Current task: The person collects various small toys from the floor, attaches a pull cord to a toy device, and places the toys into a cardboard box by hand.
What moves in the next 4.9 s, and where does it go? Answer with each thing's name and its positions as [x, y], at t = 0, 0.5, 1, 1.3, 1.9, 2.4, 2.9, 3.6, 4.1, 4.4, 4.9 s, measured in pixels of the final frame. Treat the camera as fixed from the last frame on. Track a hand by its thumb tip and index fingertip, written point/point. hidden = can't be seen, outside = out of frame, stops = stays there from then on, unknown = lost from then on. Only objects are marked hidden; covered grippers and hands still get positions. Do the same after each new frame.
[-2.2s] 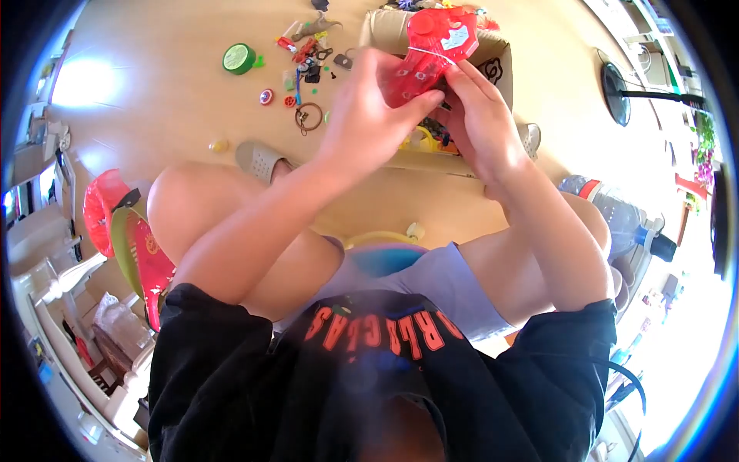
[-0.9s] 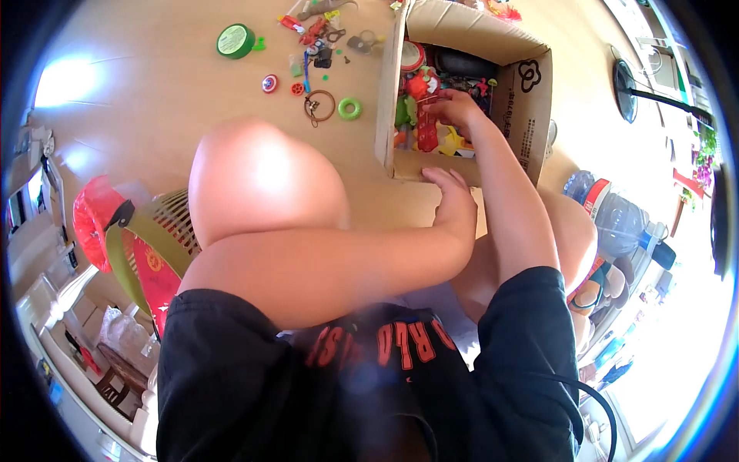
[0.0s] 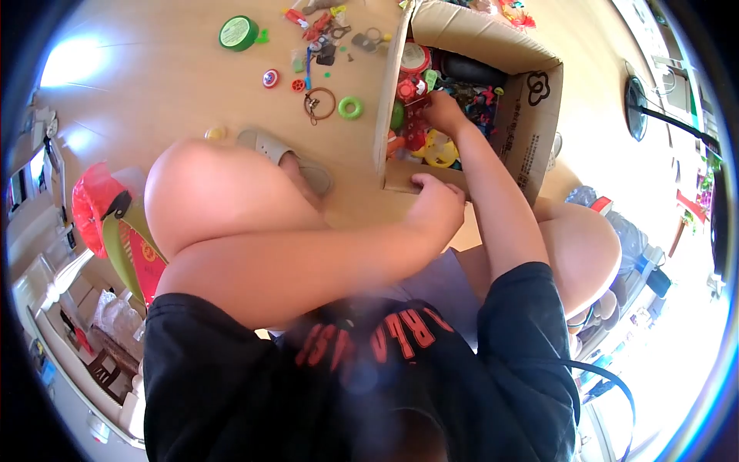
red toy launcher: [412, 110] [398, 119] stops
cardboard box: [471, 102] [463, 98] [447, 104] [443, 105] [445, 101] [446, 108] [443, 104] [448, 116] [459, 113] [458, 110] [446, 116]
thin brown ring: [320, 103] [320, 103] [320, 103] [320, 103] [320, 103] [337, 149] [291, 119] [448, 131] [437, 152] [438, 154] [412, 158]
left hand: [430, 214]/[444, 187] [406, 209]/[412, 193] [427, 203]/[434, 185] [433, 211]/[438, 196] [436, 211]/[442, 201] [434, 217]/[438, 208] [433, 211]/[436, 205] [398, 206]/[399, 205] [394, 202]/[401, 194] [397, 203]/[402, 195] [417, 206]/[419, 201]
right hand: [416, 114]/[422, 104] [435, 102]/[437, 97] [314, 117]/[321, 105] [335, 104]/[339, 82] [310, 108]/[310, 107] [327, 133]/[324, 130] [293, 105]/[292, 100] [465, 119]/[470, 114] [453, 149]/[456, 147] [456, 153]/[457, 151] [291, 109]/[286, 101]

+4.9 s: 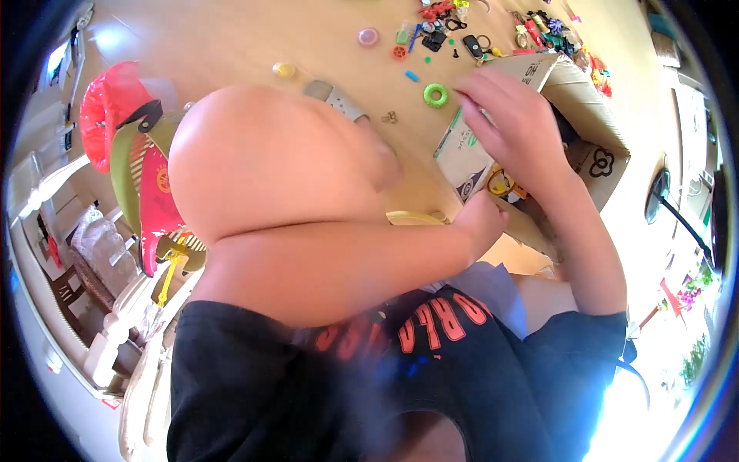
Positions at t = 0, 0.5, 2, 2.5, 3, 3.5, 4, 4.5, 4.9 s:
cardboard box: [537, 156] [522, 135] [508, 151] [527, 158] [541, 157] [542, 156] [537, 160] [540, 158] [551, 165]
yellow capsule ball: [284, 70] [284, 70] hidden [557, 138] [543, 105] [544, 105] [539, 114] [539, 114] [540, 126]
left hand: [485, 224]/[486, 219] [469, 231]/[471, 224] [455, 204]/[452, 198] [464, 208]/[463, 205] [467, 206]/[470, 197] [471, 205]/[473, 197] [484, 234]/[487, 224] [487, 236]/[488, 227] [487, 235]/[488, 232]
right hand: [466, 103]/[462, 91] [382, 116]/[385, 107] [498, 5]/outside [545, 133]/[569, 131] [528, 99]/[551, 106] [527, 99]/[545, 108] [549, 145]/[547, 141] [530, 140]/[531, 135] [550, 140]/[550, 134]

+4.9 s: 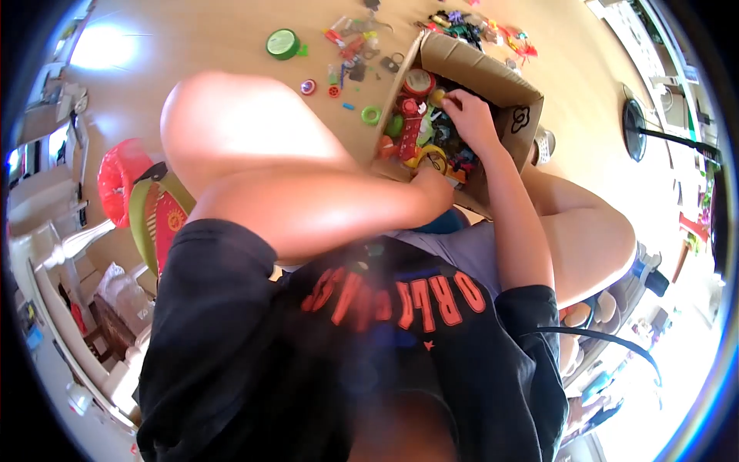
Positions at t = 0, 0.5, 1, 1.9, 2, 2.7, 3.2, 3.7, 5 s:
cardboard box: [458, 121] [445, 109] [430, 90] [438, 106] [439, 108] [433, 102] [422, 101] [312, 48] [446, 108]
thick light green ring: [371, 115] [371, 115] [371, 115] [358, 38] [414, 78] [428, 124] stops
clear plastic piece: [334, 74] [334, 74] [334, 74] [334, 74] [334, 74] [334, 74] [335, 76] [336, 78] [434, 101]
left hand: [426, 202]/[429, 201] [409, 204]/[412, 193] [372, 177]/[374, 172] [386, 173]/[381, 174] [393, 178]/[386, 179] [377, 175]/[378, 173] [377, 177]/[377, 179] [271, 110]/[272, 117] [373, 169]/[375, 173]
right hand: [446, 101]/[449, 98] [394, 63]/[396, 62] [354, 89]/[359, 87] [366, 46]/[380, 43] [423, 80]/[435, 80] [442, 125]/[439, 116] [326, 27]/[330, 21] [333, 79]/[343, 79] [448, 106]/[449, 104]

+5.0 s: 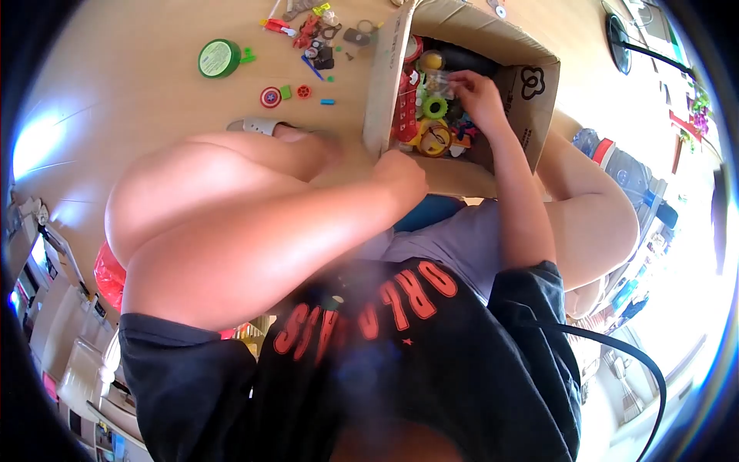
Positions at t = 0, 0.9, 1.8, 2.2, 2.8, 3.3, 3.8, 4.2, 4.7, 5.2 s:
cardboard box: [462, 98] [426, 93] [293, 76] [443, 97] [466, 103] [464, 99] [448, 94] [364, 94] [174, 85] [162, 53]
small light blue piece: [328, 102] [328, 102] [306, 75] [280, 47] [447, 89] [444, 79] hidden hidden hidden hidden
left hand: [400, 193]/[401, 193] [376, 208]/[373, 200] [233, 184]/[229, 177] [344, 192]/[340, 191] [393, 193]/[396, 192] [394, 197]/[398, 193] [402, 195]/[394, 186] [328, 202]/[303, 182] [183, 161]/[168, 166] [150, 149]/[151, 150]
right hand: [455, 86]/[453, 80] [283, 67]/[283, 61] [320, 96]/[321, 91] [301, 45]/[306, 31] [455, 85]/[452, 80] [457, 77]/[453, 77] [476, 45]/[465, 45] [256, 56]/[258, 51] [256, 100]/[246, 83] [224, 82]/[198, 63]

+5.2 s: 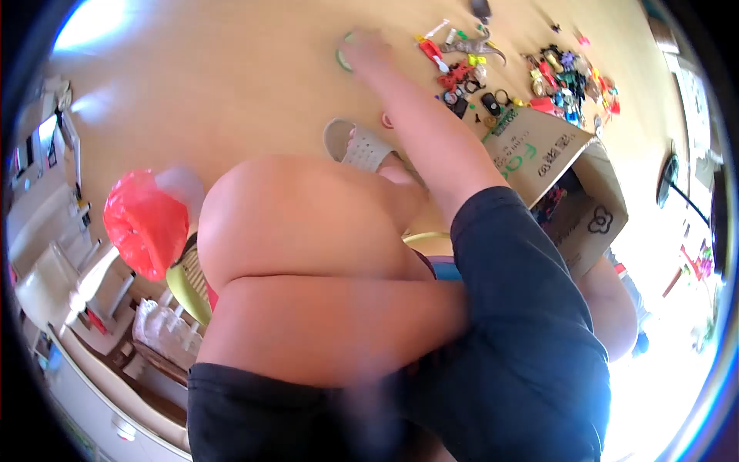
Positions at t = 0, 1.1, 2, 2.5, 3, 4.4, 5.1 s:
cardboard box: [554, 185] [560, 219] [559, 217] [556, 206] [564, 211] [560, 270] [557, 262]
round green container: [353, 52] [525, 235] [577, 200] stops
left hand: [492, 284]/[466, 264] [481, 270]/[478, 265] [474, 272]/[474, 265] [488, 267]/[489, 263] [508, 271]/[510, 267] [562, 309]/[558, 300] [582, 263]/[579, 255]
right hand: [354, 75]/[336, 39] [521, 246]/[552, 235] [544, 248]/[561, 235] [531, 294]/[531, 273] [554, 285]/[553, 269] [600, 255]/[605, 240] [565, 268]/[578, 237]

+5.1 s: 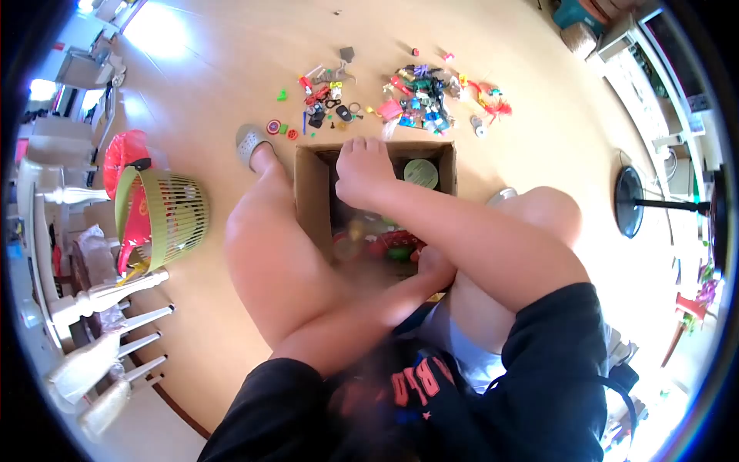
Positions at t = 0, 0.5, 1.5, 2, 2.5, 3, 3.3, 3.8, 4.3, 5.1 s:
cardboard box: [376, 214] [387, 201] [383, 190] [387, 204] [386, 189] [390, 166] [385, 185] [366, 196] [355, 200] [351, 198]
conch seashell: [454, 88] [454, 88] [454, 88] [454, 88] [454, 88] [453, 100] [453, 71] [397, 142] [395, 198] [377, 175]
left hand: [457, 253]/[456, 248] [461, 254]/[460, 243] [406, 286]/[417, 270] [324, 140]/[339, 112] [323, 136]/[334, 133] [316, 130]/[334, 121] [315, 139]/[326, 122] [312, 143]/[315, 131] [311, 154]/[302, 147] [321, 144]/[317, 134]
right hand: [346, 183]/[355, 147] [323, 260]/[320, 233] [333, 247]/[342, 247] [462, 62]/[450, 48] [457, 47]/[453, 49] [449, 104]/[453, 92] [451, 69]/[457, 64] [412, 135]/[409, 118] [401, 199]/[400, 182] [382, 178]/[390, 172]

